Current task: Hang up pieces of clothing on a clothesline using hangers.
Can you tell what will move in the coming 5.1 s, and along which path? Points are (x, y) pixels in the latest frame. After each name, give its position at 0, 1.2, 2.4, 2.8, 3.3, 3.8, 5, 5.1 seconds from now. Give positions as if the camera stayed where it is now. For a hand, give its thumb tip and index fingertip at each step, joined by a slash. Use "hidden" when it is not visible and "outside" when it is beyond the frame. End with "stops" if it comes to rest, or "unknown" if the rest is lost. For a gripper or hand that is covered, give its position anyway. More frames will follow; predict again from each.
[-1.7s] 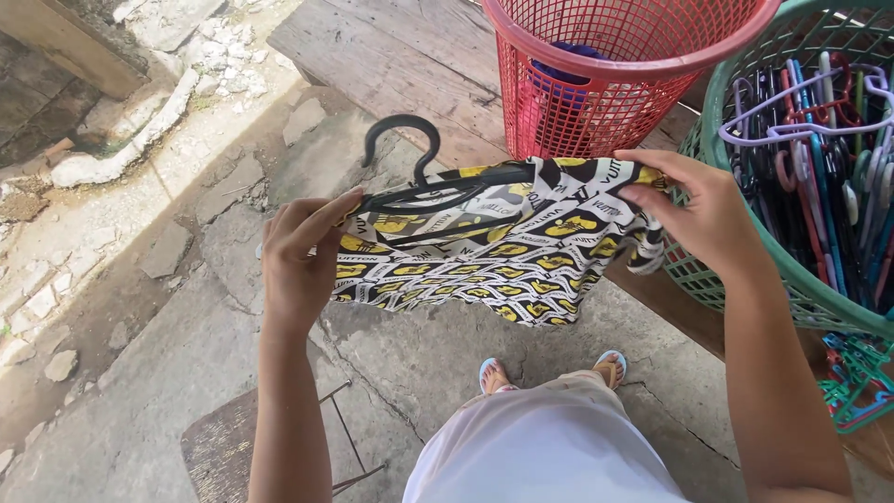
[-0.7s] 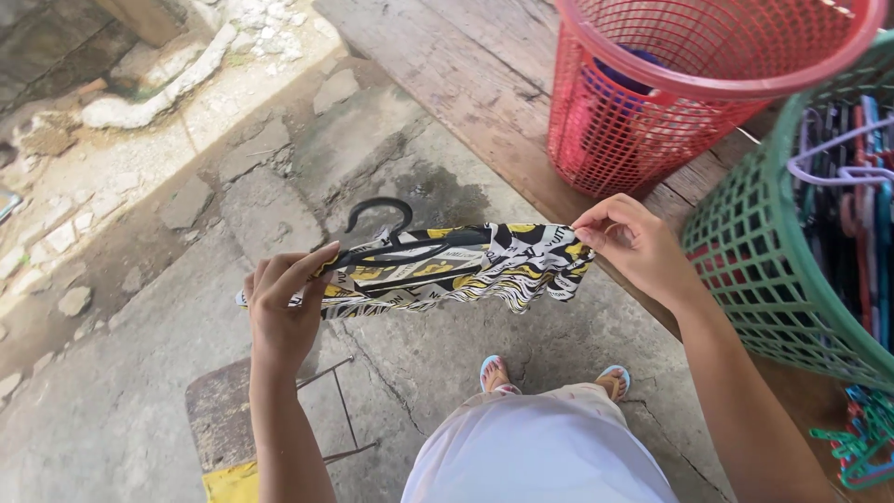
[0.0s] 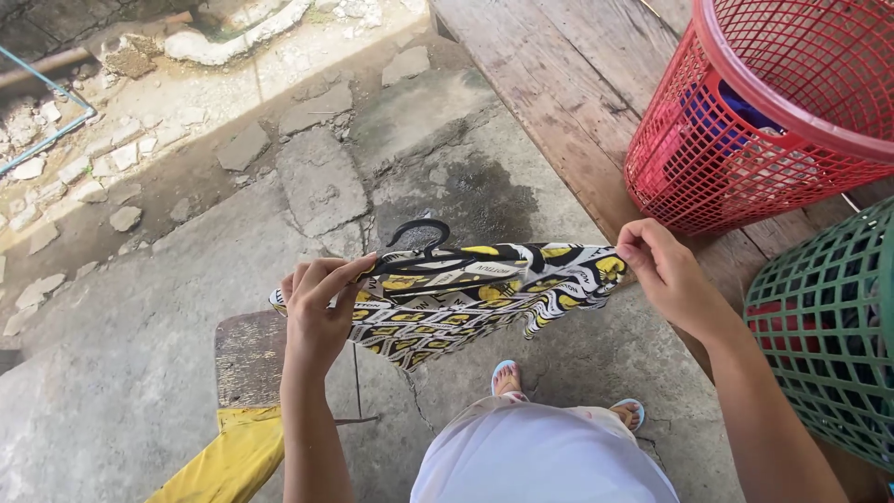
black, white and yellow patterned shirt on black hanger: (454, 293) (547, 273) (627, 217) (650, 281) (599, 276) (586, 283) (573, 265) (574, 263)
left hand: (365, 281)/(372, 256) (463, 249)/(458, 237) (417, 208)/(407, 202) (446, 238)/(450, 213) (462, 208)/(459, 212) (518, 247)/(535, 216) (474, 219)/(495, 196) (479, 220)/(498, 201)
right hand: (623, 249)/(625, 247) (604, 268)/(611, 259) (863, 209)/(856, 207) (750, 256)/(767, 238) (723, 270)/(725, 244) (638, 275)/(641, 251) (695, 272)/(703, 243) (697, 270)/(707, 243)

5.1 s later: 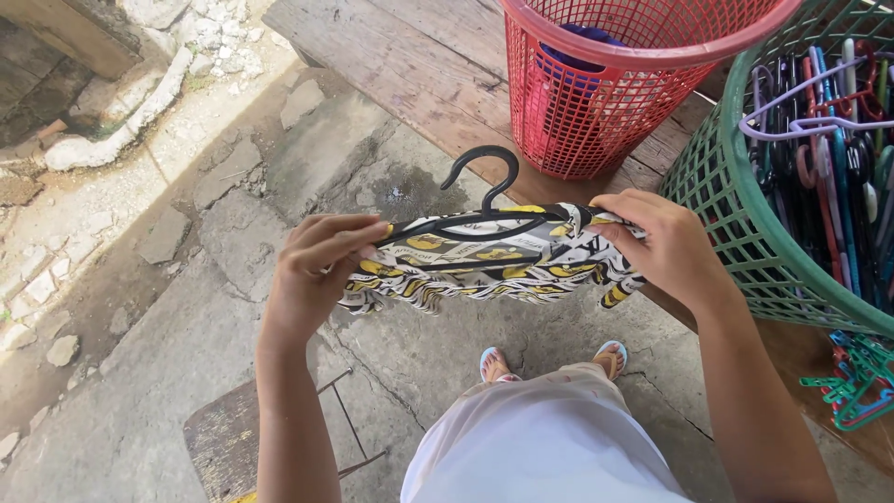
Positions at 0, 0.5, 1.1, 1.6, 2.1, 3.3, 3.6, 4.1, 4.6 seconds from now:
black, white and yellow patterned shirt on black hanger: (482, 260) (468, 266) (438, 295) (470, 305) (462, 219) (475, 303) (472, 344) (445, 482) outside
left hand: (380, 249)/(390, 227) (427, 248)/(428, 233) (375, 271)/(365, 277) (471, 262)/(458, 245) (504, 338)/(472, 287) (420, 400)/(402, 378) (425, 454)/(400, 436) outside outside
right hand: (593, 231)/(593, 204) (564, 274)/(562, 243) (594, 277)/(584, 273) (499, 308)/(500, 286) (478, 237)/(473, 243) (522, 182)/(506, 174) (495, 243)/(499, 204) (472, 354)/(477, 317) outside/(349, 493)

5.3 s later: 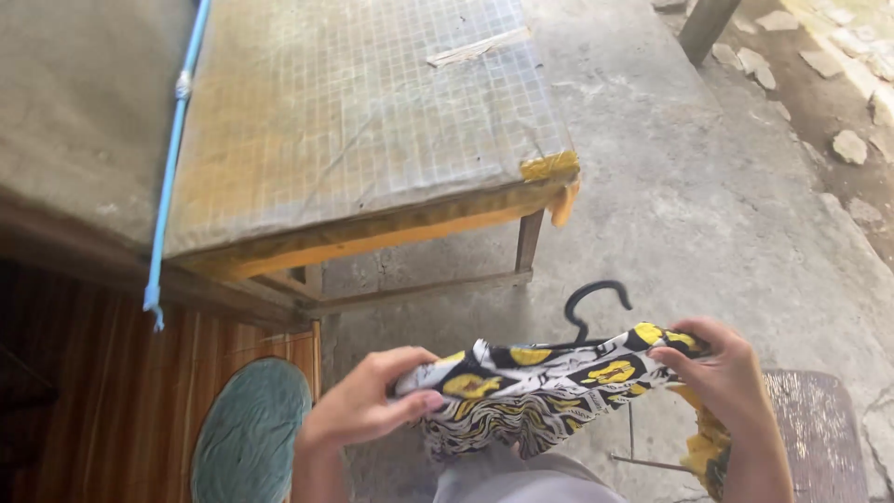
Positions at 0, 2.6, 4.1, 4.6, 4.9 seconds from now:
black, white and yellow patterned shirt on black hanger: (538, 391) outside outside outside outside
left hand: (439, 399)/(440, 376) (608, 22)/(605, 13) outside outside outside
right hand: (656, 352)/(670, 341) outside outside outside outside

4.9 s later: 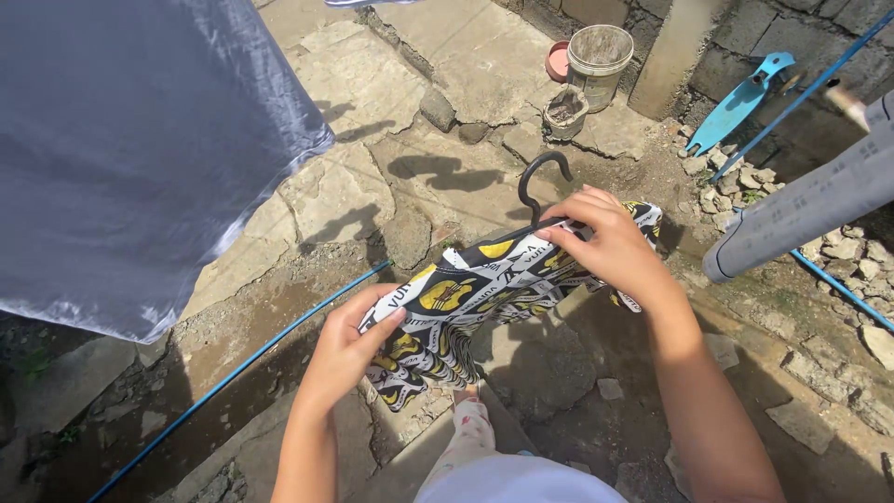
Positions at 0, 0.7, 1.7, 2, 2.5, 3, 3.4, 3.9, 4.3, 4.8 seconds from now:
black, white and yellow patterned shirt on black hanger: (482, 300) (551, 175) (577, 88) (592, 60) (599, 78) (603, 66) (403, 6) stops
grey leopard-print shorts on black hanger: hidden hidden (807, 37) outside (852, 2) (793, 28) (687, 40) (656, 25) outside outside
light grey garment on black hanger: hidden hidden hidden hidden hidden outside outside outside outside (741, 40)
long white checked garment on black hanger: (803, 203) (803, 203) (803, 203) (803, 203) (803, 203) (803, 203) (803, 203) (803, 203) outside (763, 75)
left hand: (403, 318)/(406, 298) (526, 138)/(525, 130) outside outside outside outside outside outside outside outside
right hand: (544, 231)/(549, 220) (696, 9)/(699, 0) outside outside outside outside outside outside outside outside

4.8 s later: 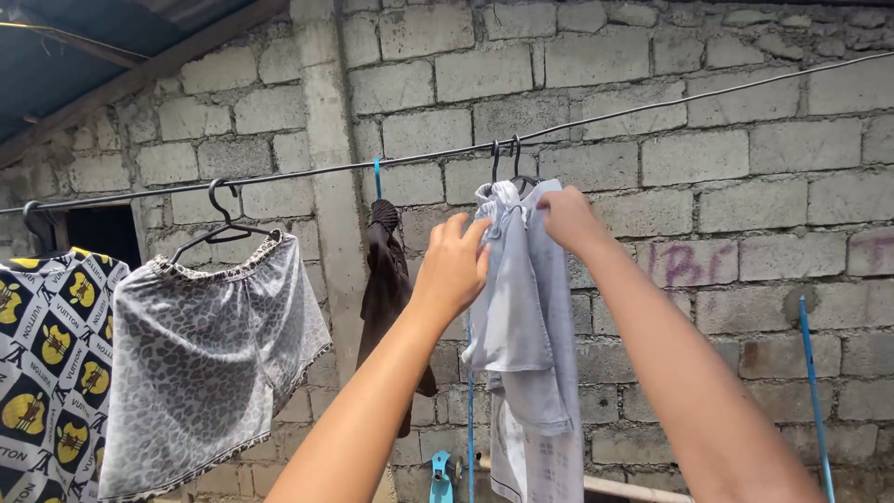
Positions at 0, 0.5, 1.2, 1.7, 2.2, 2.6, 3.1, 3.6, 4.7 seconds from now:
light grey garment on black hanger: (510, 314) (481, 334) (493, 327) (467, 251) (467, 251) hidden hidden hidden hidden
long white checked garment on black hanger: (559, 335) (537, 335) (621, 344) (600, 279) (600, 279) hidden hidden hidden hidden
left hand: (488, 249)/(487, 219) (497, 268)/(488, 234) (468, 258)/(479, 232) (465, 310)/(467, 271) (486, 369)/(496, 346) (513, 443)/(520, 424) (464, 468)/(478, 453) outside unknown
right hand: (549, 212)/(537, 204) (544, 219)/(534, 215) (636, 206)/(632, 205) (605, 284)/(605, 248) (539, 360)/(538, 318) (573, 428)/(572, 388) (516, 489)/(515, 456) outside unknown

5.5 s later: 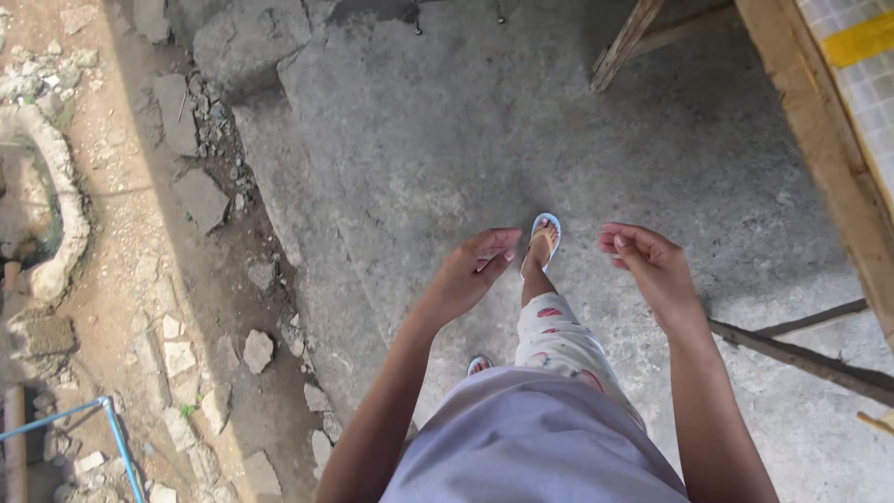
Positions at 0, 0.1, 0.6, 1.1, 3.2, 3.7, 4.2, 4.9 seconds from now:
left hand: (511, 256)/(518, 233) (526, 229)/(532, 213) (619, 50)/(625, 41) outside unknown
right hand: (618, 239)/(606, 228) (627, 224)/(615, 215) (705, 40)/(682, 41) outside unknown

